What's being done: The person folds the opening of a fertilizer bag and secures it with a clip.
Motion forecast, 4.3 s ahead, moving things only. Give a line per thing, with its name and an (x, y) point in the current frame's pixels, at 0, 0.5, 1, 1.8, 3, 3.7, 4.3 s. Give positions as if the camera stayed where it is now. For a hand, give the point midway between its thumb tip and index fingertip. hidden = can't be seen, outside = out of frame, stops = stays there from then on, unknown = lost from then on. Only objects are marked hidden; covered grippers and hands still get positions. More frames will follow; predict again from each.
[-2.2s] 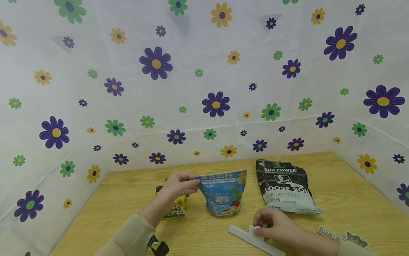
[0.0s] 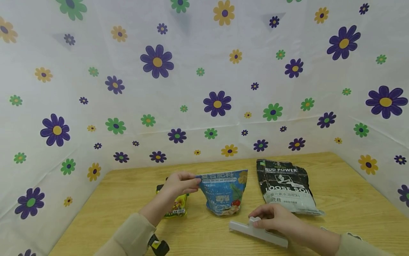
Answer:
white plastic bag clip: (257, 233) (256, 227) (255, 222) (253, 214) (249, 201) (245, 194) (245, 190)
right hand: (242, 214) (242, 209) (241, 206) (239, 198) (233, 186) (230, 181) (230, 177)

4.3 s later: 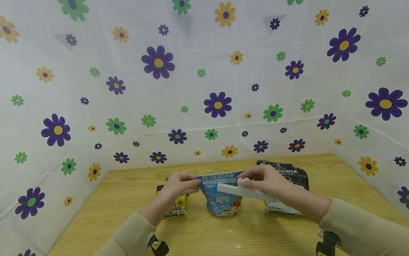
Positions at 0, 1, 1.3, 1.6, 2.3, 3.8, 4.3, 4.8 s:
white plastic bag clip: (245, 191) (240, 186) (238, 185) (235, 182) (231, 178) (226, 171) stops
right hand: (230, 177) (225, 173) (223, 171) (221, 168) (218, 165) (215, 160) stops

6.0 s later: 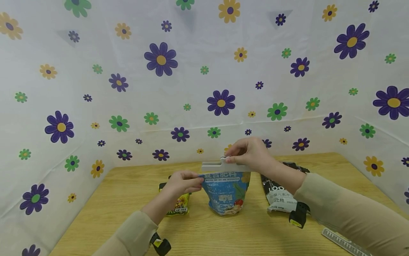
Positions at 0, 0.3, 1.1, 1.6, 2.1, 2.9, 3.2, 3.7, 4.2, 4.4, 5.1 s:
white plastic bag clip: (227, 167) (226, 170) (224, 173) stops
right hand: (219, 157) (218, 159) (215, 162) (214, 163) (214, 165) (214, 166) (214, 166) (213, 167) (214, 169) (216, 170) (220, 170)

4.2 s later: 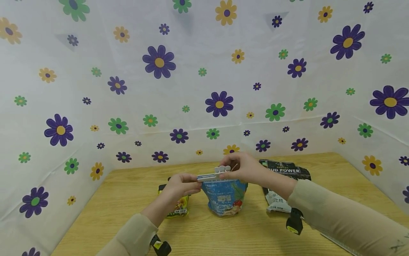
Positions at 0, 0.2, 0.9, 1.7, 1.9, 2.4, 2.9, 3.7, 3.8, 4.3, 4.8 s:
right hand: (213, 170) (215, 171) (219, 171) (225, 172) (225, 172) (228, 174) (231, 176) stops

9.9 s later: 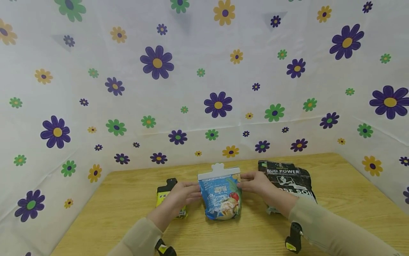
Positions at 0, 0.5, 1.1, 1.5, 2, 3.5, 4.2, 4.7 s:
left hand: (195, 182) (195, 182) (194, 183) (194, 183) (194, 183) (192, 186) (201, 184) (208, 181)
right hand: (231, 178) (231, 179) (231, 181) (230, 181) (231, 182) (233, 186) (238, 184) (241, 183)

